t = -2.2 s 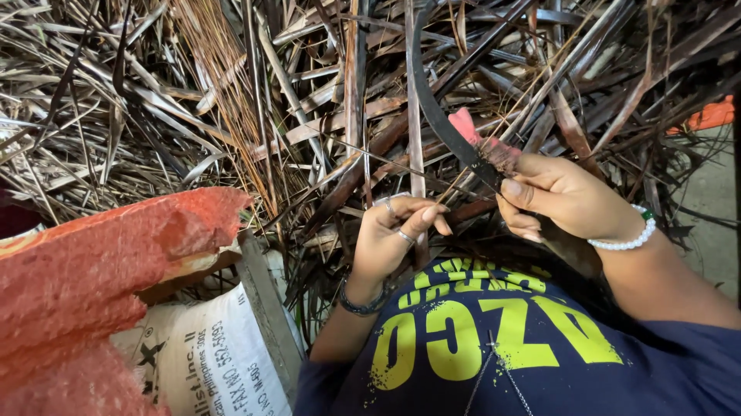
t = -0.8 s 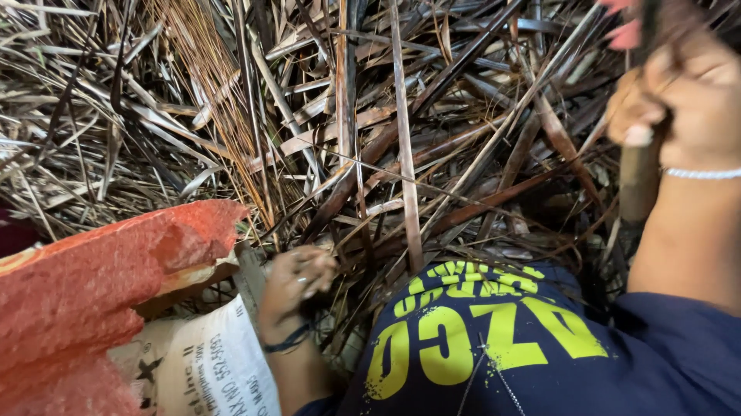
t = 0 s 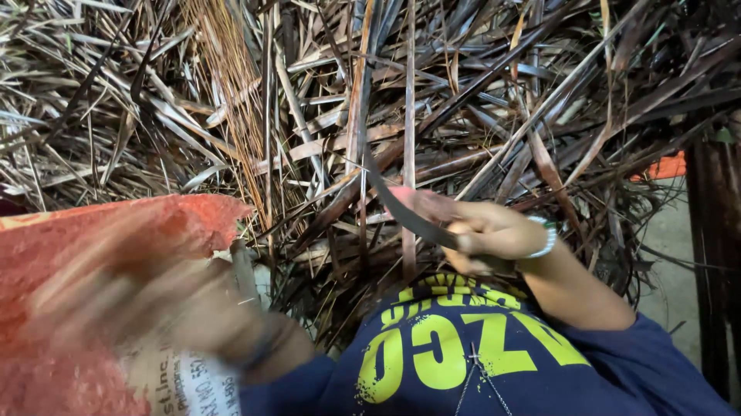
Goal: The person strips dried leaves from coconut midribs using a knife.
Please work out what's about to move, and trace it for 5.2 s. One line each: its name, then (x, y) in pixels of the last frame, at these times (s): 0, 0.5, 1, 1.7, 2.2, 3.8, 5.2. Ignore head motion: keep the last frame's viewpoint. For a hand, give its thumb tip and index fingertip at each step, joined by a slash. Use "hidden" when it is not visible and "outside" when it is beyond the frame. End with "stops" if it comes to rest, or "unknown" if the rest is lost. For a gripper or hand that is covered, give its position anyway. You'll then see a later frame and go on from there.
curved knife with wooden handle: (440, 236) (430, 194) (503, 150) (479, 178) (510, 166) (522, 113) (522, 119)
thin coconut midrib: (278, 220) (454, 116) (475, 149) (492, 162) (455, 150) hidden hidden
left hand: (197, 207)/(215, 193) (353, 232)/(367, 213) (319, 259)/(345, 242) (435, 222)/(442, 238) (411, 249)/(420, 261) (95, 274)/(76, 263) (414, 246)/(405, 228)
right hand: (453, 240)/(413, 196) (433, 198)/(417, 198) (499, 159)/(482, 118) (490, 194)/(474, 186) (516, 202)/(510, 199) (522, 113)/(521, 109) (521, 118)/(519, 115)

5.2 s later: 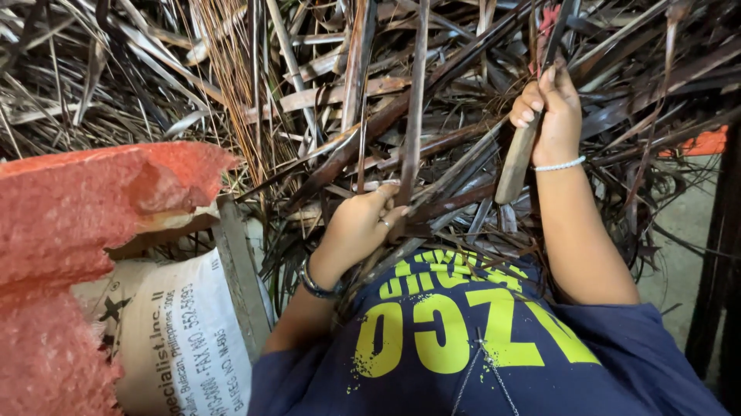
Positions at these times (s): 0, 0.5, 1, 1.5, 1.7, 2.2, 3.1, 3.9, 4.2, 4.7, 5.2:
curved knife with wooden handle: (546, 72) (543, 75) (543, 73) (542, 75) (541, 72) (545, 73) (501, 137) (447, 171) (443, 170) (437, 161) (433, 172)
dried brown coconut leaflet with midrib: (358, 58) (358, 58) (358, 58) (358, 58) (346, 73) (338, 55) (455, 38) (508, 34) (528, 36) (601, 104) (583, 51)
left hand: (407, 213)/(399, 191) (354, 181)/(339, 173) (375, 206)/(371, 192) (337, 169)/(335, 160) (336, 169)/(347, 176) (329, 134)/(323, 128) (421, 153)/(430, 141) (419, 172)/(422, 160) (409, 164)/(418, 153) (409, 155)/(416, 134) (406, 171)/(411, 180)
right hand: (545, 70)/(544, 66) (543, 72)/(542, 76) (544, 71)/(543, 69) (542, 74)/(543, 70) (546, 72)/(547, 54) (542, 76)/(539, 81) (518, 155)/(491, 134) (461, 184)/(439, 153) (459, 183)/(438, 148) (452, 167)/(437, 157) (454, 185)/(428, 168)

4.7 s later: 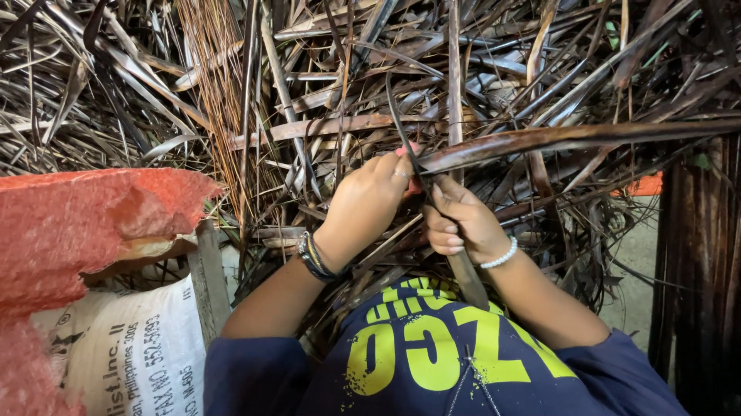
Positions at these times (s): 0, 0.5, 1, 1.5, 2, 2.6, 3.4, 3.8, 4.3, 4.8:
curved knife with wooden handle: (424, 185) (421, 194) (414, 181) (519, 113) (484, 129) (441, 158) (574, 102) (678, 137) (639, 134) (518, 161)
dried brown coconut leaflet with midrib: (567, 136) (555, 91) (569, 106) (516, 113) (526, 102) (559, 73) (532, 115) (484, 141) (354, 81) (536, 129)
left hand: (399, 178)/(405, 159) (397, 191)/(402, 201) (397, 183)/(394, 163) (310, 225)/(325, 206) (337, 180)/(334, 143) (415, 176)/(414, 172) (321, 216)/(327, 210) (267, 217)/(273, 208) (328, 145)/(338, 140) (427, 206)/(432, 191)
right hand: (437, 191)/(423, 181) (440, 207)/(417, 191) (423, 191)/(418, 193) (520, 125)/(516, 122) (487, 137)/(481, 145) (450, 169)/(443, 178) (583, 108)/(582, 101) (675, 121)/(716, 101) (636, 148)/(662, 112) (529, 177)/(515, 153)

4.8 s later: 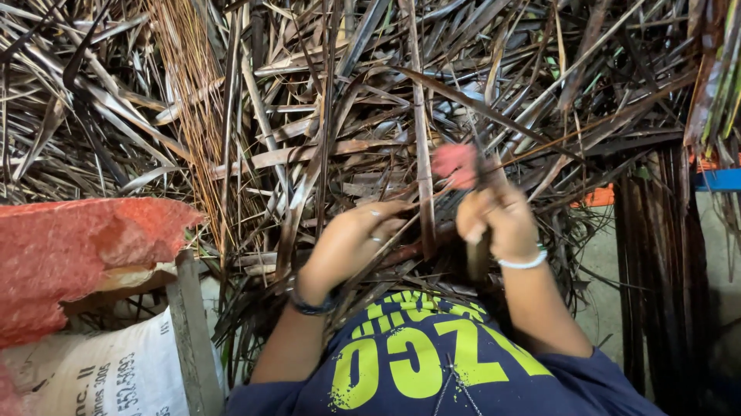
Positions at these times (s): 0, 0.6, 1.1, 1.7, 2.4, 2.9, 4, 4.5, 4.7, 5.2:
curved knife with wooden handle: (479, 179) (520, 165) (436, 190) (413, 213) (451, 184) (435, 197) (478, 165) (458, 180) (466, 168) (496, 160)
dried brown coconut leaflet with midrib: (492, 150) (477, 166) (468, 146) (474, 149) (466, 153) (466, 165) (465, 165) (438, 197) (441, 185) (446, 187)
left hand: (401, 225)/(405, 210) (372, 224)/(371, 223) (391, 218)/(395, 212) (383, 213)/(399, 224) (380, 228)/(380, 245) (382, 238)/(374, 257) (364, 256)/(372, 267) (362, 266)/(358, 286) (362, 266)/(369, 275) (348, 269)/(352, 280)
right hand: (490, 192)/(476, 172) (528, 169)/(519, 167) (445, 205)/(433, 175) (425, 229)/(407, 204) (455, 197)/(445, 169) (444, 211)/(434, 199) (468, 182)/(465, 176) (453, 196)/(443, 192) (468, 171)/(454, 156) (491, 168)/(488, 162)

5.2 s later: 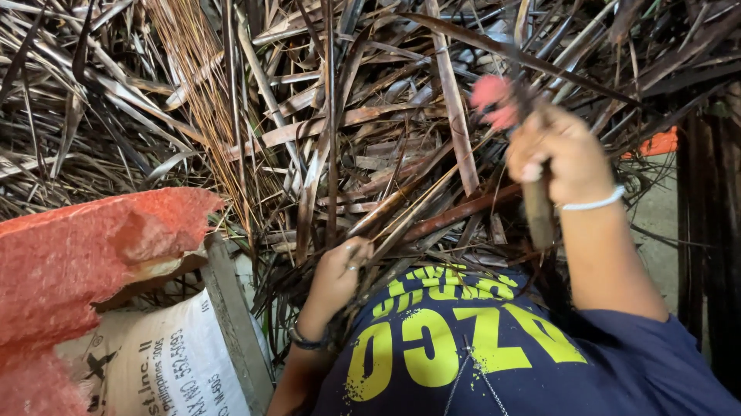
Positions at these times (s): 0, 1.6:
curved knife with wooden handle: (527, 121) (604, 66)
dried brown coconut leaflet with midrib: (469, 156) (446, 148)
left hand: (368, 249)/(374, 259) (306, 277)/(316, 270)
right hand: (522, 131)/(517, 124) (601, 63)/(569, 64)

